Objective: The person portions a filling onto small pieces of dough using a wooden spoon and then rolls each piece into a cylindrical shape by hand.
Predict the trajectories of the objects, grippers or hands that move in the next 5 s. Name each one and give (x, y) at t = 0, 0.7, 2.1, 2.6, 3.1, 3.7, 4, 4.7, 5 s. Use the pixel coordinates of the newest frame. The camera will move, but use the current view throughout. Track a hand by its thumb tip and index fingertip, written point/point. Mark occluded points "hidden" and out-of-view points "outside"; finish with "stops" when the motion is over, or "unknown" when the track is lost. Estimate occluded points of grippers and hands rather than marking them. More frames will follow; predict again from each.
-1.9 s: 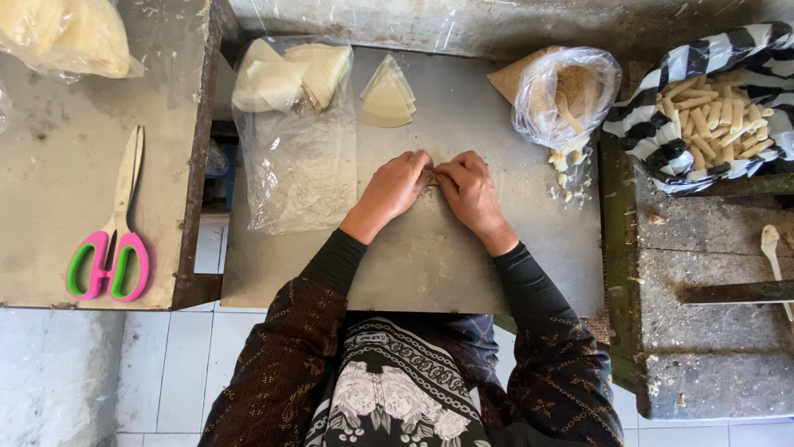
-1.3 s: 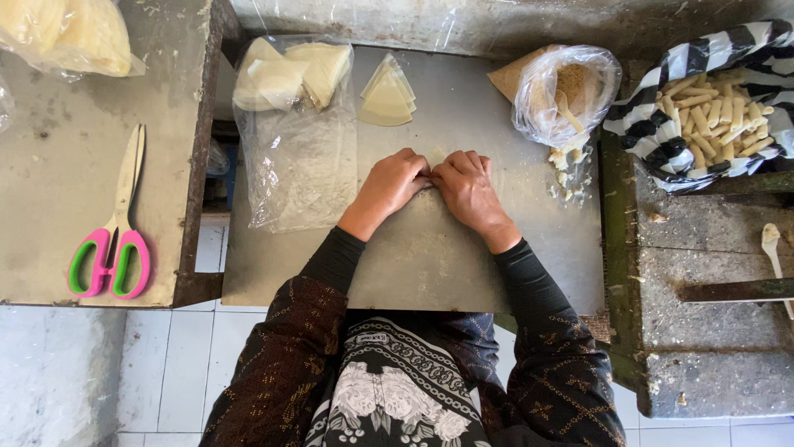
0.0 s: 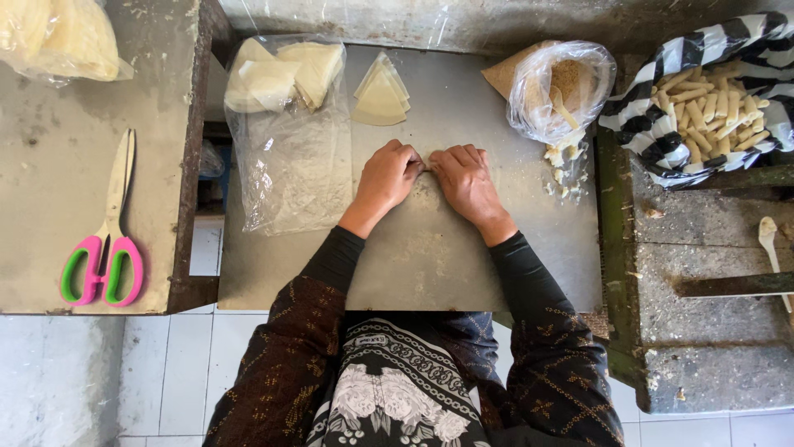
triangular dough wrapper: (427, 166) (422, 142) hidden hidden hidden hidden hidden hidden hidden
triangular dough wrapper: (380, 102) (380, 102) (380, 102) (378, 101) (397, 93) (419, 143) (424, 151) (426, 160) (424, 161)
left hand: (421, 165)/(415, 165) (407, 140)/(405, 136) (363, 117)/(357, 107) (359, 115)/(352, 110) (368, 113)/(365, 108) (401, 137)/(403, 139) (408, 149)/(401, 147) (410, 163)/(403, 151) (406, 164)/(399, 155)
right hand: (434, 168)/(434, 160) (417, 152)/(433, 113) (616, 106)/(607, 100) (375, 138)/(377, 117) (410, 90)/(413, 92) (422, 171)/(415, 159) (417, 173)/(417, 160) (573, 119)/(580, 116) (577, 116)/(582, 118)

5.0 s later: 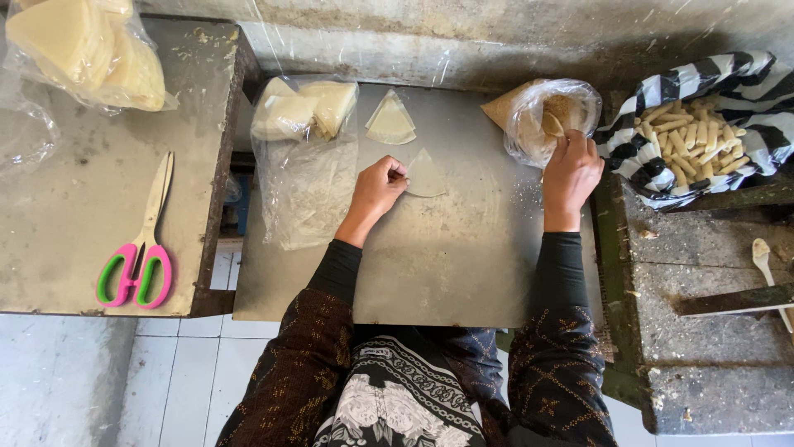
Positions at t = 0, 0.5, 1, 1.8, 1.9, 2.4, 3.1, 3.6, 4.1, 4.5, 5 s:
small wooden spoon: (558, 129) (563, 134) (500, 143) (445, 174) (442, 175) (434, 174) (559, 129) (542, 134) stops
right hand: (561, 137)/(565, 138) (580, 141)/(575, 140) (516, 151)/(512, 148) (459, 176)/(457, 171) (456, 177)/(454, 171) (451, 184)/(444, 174) (563, 138)/(563, 140) (473, 181)/(473, 165) (443, 188)/(438, 182) (430, 182)/(427, 177) (423, 186)/(424, 178)

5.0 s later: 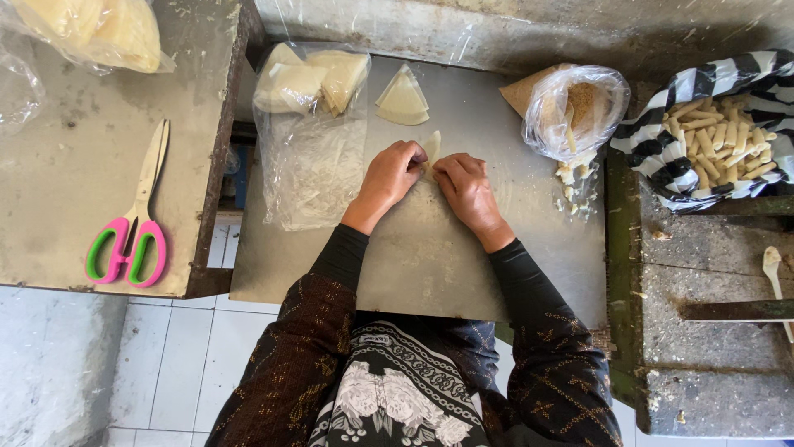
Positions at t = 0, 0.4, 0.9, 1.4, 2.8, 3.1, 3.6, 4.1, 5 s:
right hand: (436, 174)/(438, 167) (438, 174)/(438, 168) (433, 184)/(434, 170) (432, 177)/(434, 166) (432, 167)/(433, 163) (433, 167)/(436, 165) (432, 162)/(434, 160) (436, 158)/(437, 156) (432, 178)/(438, 155)

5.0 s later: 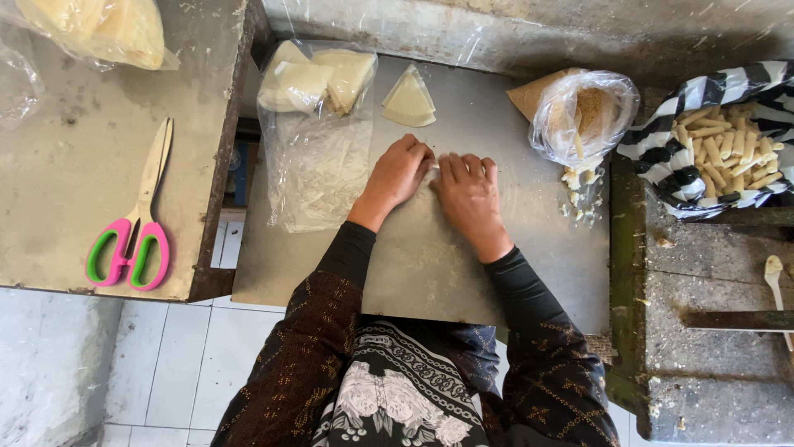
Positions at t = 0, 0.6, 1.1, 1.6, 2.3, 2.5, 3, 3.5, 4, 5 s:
triangular dough wrapper: (409, 102) (409, 102) (409, 102) (413, 103) (420, 106) (424, 110) (496, 134) (453, 178) (447, 185) (436, 187)
small wooden spoon: (578, 134) (578, 134) (578, 134) (578, 134) (578, 134) (578, 134) (588, 143) (585, 143) (591, 141) (496, 164)
left hand: (429, 161)/(426, 155) (392, 124)/(387, 109) (394, 118)/(384, 105) (393, 114)/(389, 109) (407, 111)/(401, 106) (413, 112)/(408, 108) (495, 126)/(489, 120) (438, 181)/(431, 174) (426, 186)/(426, 180) (415, 184)/(409, 171)
right hand: (437, 180)/(443, 158) (419, 188)/(440, 147) (432, 170)/(439, 145) (458, 196)/(460, 171) (726, 146)/(727, 145) (697, 154)/(707, 145) (589, 152)/(600, 143) (584, 153)/(594, 146) (590, 154)/(588, 155) (526, 175)/(520, 170)

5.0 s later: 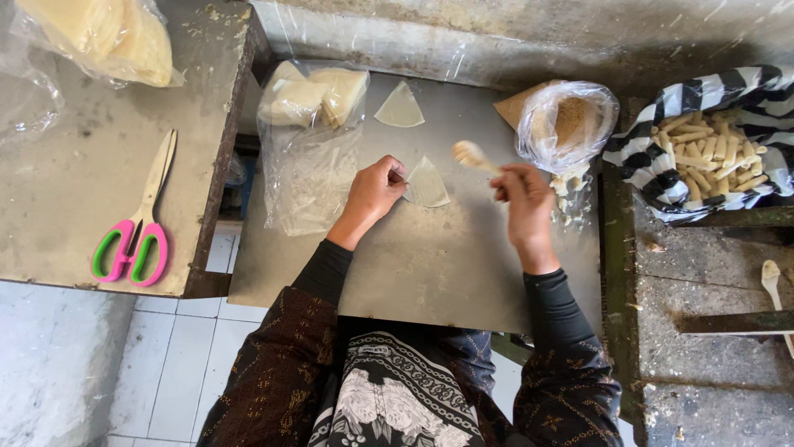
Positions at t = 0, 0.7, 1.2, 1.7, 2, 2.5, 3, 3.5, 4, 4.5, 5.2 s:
triangular dough wrapper: (426, 186) (427, 185) (426, 185) (427, 184) (426, 184) (427, 183) (427, 185) (425, 183) (425, 178) (425, 173) (434, 157)
small wooden spoon: (483, 164) (443, 185) (443, 184) (443, 182) (455, 177) (583, 132) (570, 133) stops
left hand: (406, 184)/(400, 172) (405, 182)/(400, 172) (405, 181)/(400, 173) (404, 181)/(400, 172) (404, 181)/(400, 173) (406, 183)/(403, 175) (410, 181)/(406, 173) (415, 179)/(412, 172) (417, 187)/(416, 173) (417, 188)/(419, 181) (430, 178)/(428, 169)
right hand: (511, 174)/(505, 169) (464, 191)/(463, 186) (463, 191)/(464, 188) (464, 190)/(464, 187) (483, 181)/(480, 179) (604, 146)/(603, 142) (455, 206)/(452, 192) (444, 195)/(443, 189) (433, 192)/(431, 181) (430, 193)/(427, 184) (438, 176)/(437, 166)

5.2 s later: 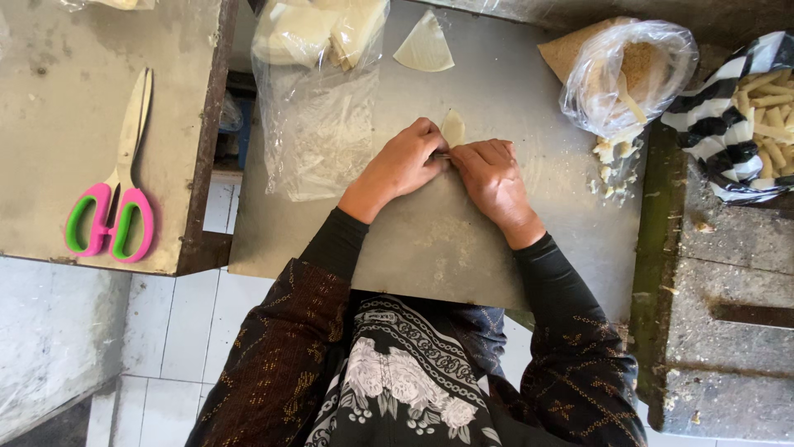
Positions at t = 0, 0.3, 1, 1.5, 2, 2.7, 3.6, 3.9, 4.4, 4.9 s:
triangular dough wrapper: (450, 139) (445, 160) (443, 165) (442, 159) (444, 154) (446, 146) (442, 125) (446, 125) (670, 123) hidden
left hand: (443, 163)/(441, 152) (439, 171)/(436, 166) (436, 177)/(433, 168) (439, 166)/(431, 157) (440, 157)/(432, 153) (442, 149)/(433, 144) (418, 124)/(417, 120) (418, 121)/(415, 119) (406, 88)/(392, 71) (401, 79)/(389, 69)
right hand: (454, 162)/(453, 151) (451, 171)/(451, 164) (443, 179)/(446, 171) (445, 169)/(448, 163) (449, 161)/(451, 156) (452, 150)/(454, 144) (443, 136)/(456, 99) (447, 128)/(451, 117) (685, 141)/(673, 146) (622, 136)/(638, 120)

